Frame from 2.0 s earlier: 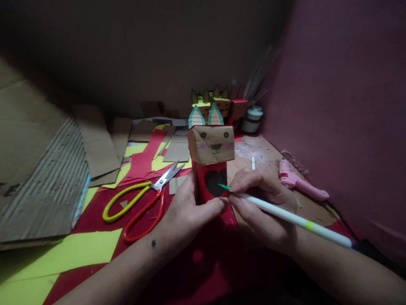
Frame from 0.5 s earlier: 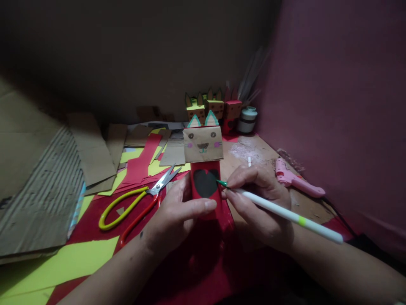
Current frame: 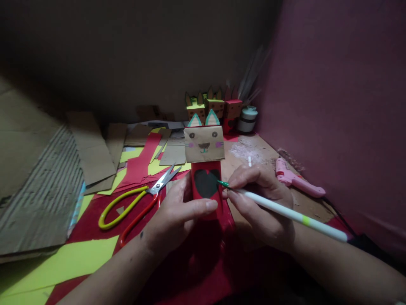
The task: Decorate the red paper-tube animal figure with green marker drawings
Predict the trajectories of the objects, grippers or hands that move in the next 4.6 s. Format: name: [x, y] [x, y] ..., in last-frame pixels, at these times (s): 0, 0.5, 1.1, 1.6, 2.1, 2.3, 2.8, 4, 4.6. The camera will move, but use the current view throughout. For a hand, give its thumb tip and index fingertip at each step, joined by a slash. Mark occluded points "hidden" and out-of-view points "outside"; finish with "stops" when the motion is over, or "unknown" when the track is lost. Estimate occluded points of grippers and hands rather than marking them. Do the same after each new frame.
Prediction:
red paper-tube animal figure with striped ears: [206, 164] [211, 167] [211, 168] [212, 168] [212, 170] [213, 170] [213, 170] [203, 160] [196, 157]
white marker with green tip: [282, 211] [277, 225] [276, 222] [278, 224] [277, 222] [275, 220] [271, 221] [287, 204] [287, 196]
left hand: [224, 202]/[221, 181] [219, 211]/[222, 182] [221, 210]/[222, 176] [221, 209]/[222, 179] [225, 211]/[223, 179] [224, 210]/[222, 178] [227, 209]/[221, 176] [219, 212]/[217, 175] [214, 205]/[212, 169]
right hand: [229, 194]/[233, 195] [223, 206]/[222, 210] [224, 202]/[223, 205] [225, 202]/[224, 208] [223, 202]/[226, 204] [222, 199]/[224, 201] [221, 201]/[222, 203] [241, 174]/[241, 171] [244, 163]/[230, 164]

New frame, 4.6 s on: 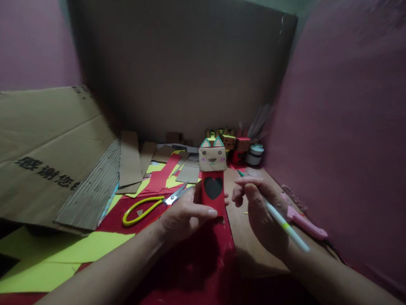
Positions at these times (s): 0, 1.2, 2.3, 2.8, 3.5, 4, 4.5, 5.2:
red paper-tube animal figure with striped ears: [213, 176] [215, 177] [205, 171] [206, 173] [208, 173] [207, 172] [207, 173] [177, 158]
white marker with green tip: [274, 212] [258, 208] [245, 214] stops
left hand: [221, 214]/[222, 188] [222, 220]/[219, 190] [218, 208]/[215, 188] [219, 210]/[216, 193] [223, 209]/[218, 192] [224, 210]/[217, 192] [223, 209]/[216, 193] [204, 182]/[198, 171]
right hand: [246, 185]/[236, 184] [239, 190]/[235, 186] [228, 197]/[223, 197] [226, 198]/[220, 196] [227, 199]/[221, 198] stops

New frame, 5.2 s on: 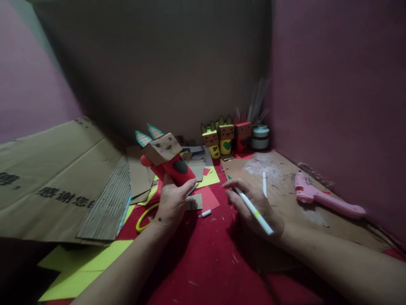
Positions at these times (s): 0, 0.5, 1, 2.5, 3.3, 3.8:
red paper-tube animal figure with striped ears: [169, 160] [171, 159] hidden [196, 165] [207, 172] [208, 173]
white marker with green tip: [251, 206] [250, 207] [249, 205] [253, 224] [244, 199] [256, 190]
right hand: [229, 193]/[224, 190] [229, 193]/[224, 190] [229, 193]/[223, 190] [227, 205]/[225, 201] [218, 202]/[223, 179] [224, 198]/[236, 164]

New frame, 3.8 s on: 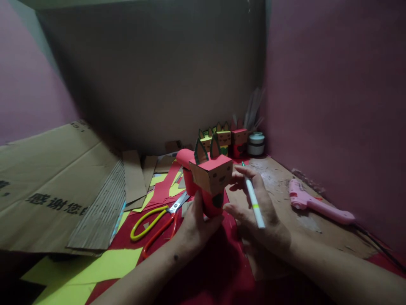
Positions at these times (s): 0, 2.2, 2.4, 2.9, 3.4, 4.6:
red paper-tube animal figure with striped ears: [206, 179] [216, 199] [214, 196] [216, 196] [216, 195] [220, 193]
white marker with green tip: [253, 197] [258, 169] [258, 173] [252, 193] [252, 202] [252, 207]
left hand: [223, 212]/[214, 196] [207, 190]/[218, 183] [206, 189]/[216, 182] [206, 192]/[216, 185] [207, 192]/[215, 183] [232, 232]/[234, 199]
right hand: [222, 205]/[234, 171] [240, 176]/[236, 162] [240, 177]/[236, 164] [230, 198]/[227, 174] [232, 207]/[227, 181] [234, 218]/[228, 180]

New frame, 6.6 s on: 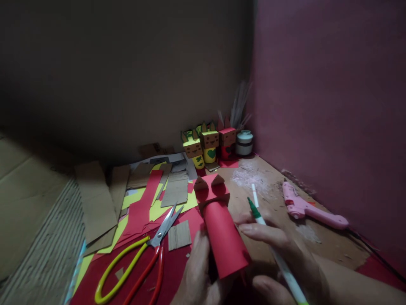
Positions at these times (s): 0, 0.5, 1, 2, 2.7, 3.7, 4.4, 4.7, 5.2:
white marker with green tip: [278, 256] [274, 251] [272, 256] [267, 267] [267, 266] [278, 265] [287, 263] stops
left hand: [245, 261]/[234, 217] [234, 248]/[234, 230] [225, 244]/[224, 227] [237, 255]/[231, 224] [233, 252]/[231, 228] [235, 257]/[233, 229] [242, 257]/[232, 219] [242, 259]/[232, 219] [237, 260]/[228, 221]
right hand: [251, 274]/[243, 230] [264, 263]/[242, 251] unknown

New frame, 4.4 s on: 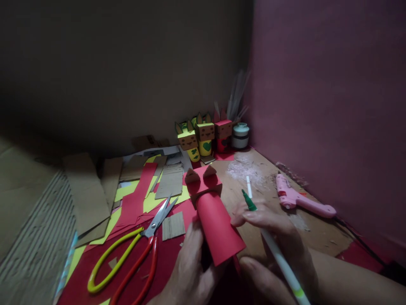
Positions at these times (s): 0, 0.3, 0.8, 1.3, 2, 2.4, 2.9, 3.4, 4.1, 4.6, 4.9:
white marker with green tip: [275, 250] [275, 250] [274, 250] [286, 242] [305, 231] [283, 197] [277, 200] [277, 206] [269, 200] [267, 200] [266, 199]
left hand: [233, 246]/[225, 210] [233, 247]/[225, 210] [229, 249]/[221, 212] [228, 245]/[222, 213] [230, 246]/[211, 216] [226, 266]/[197, 212] [225, 249]/[201, 200] [226, 257]/[203, 206] stops

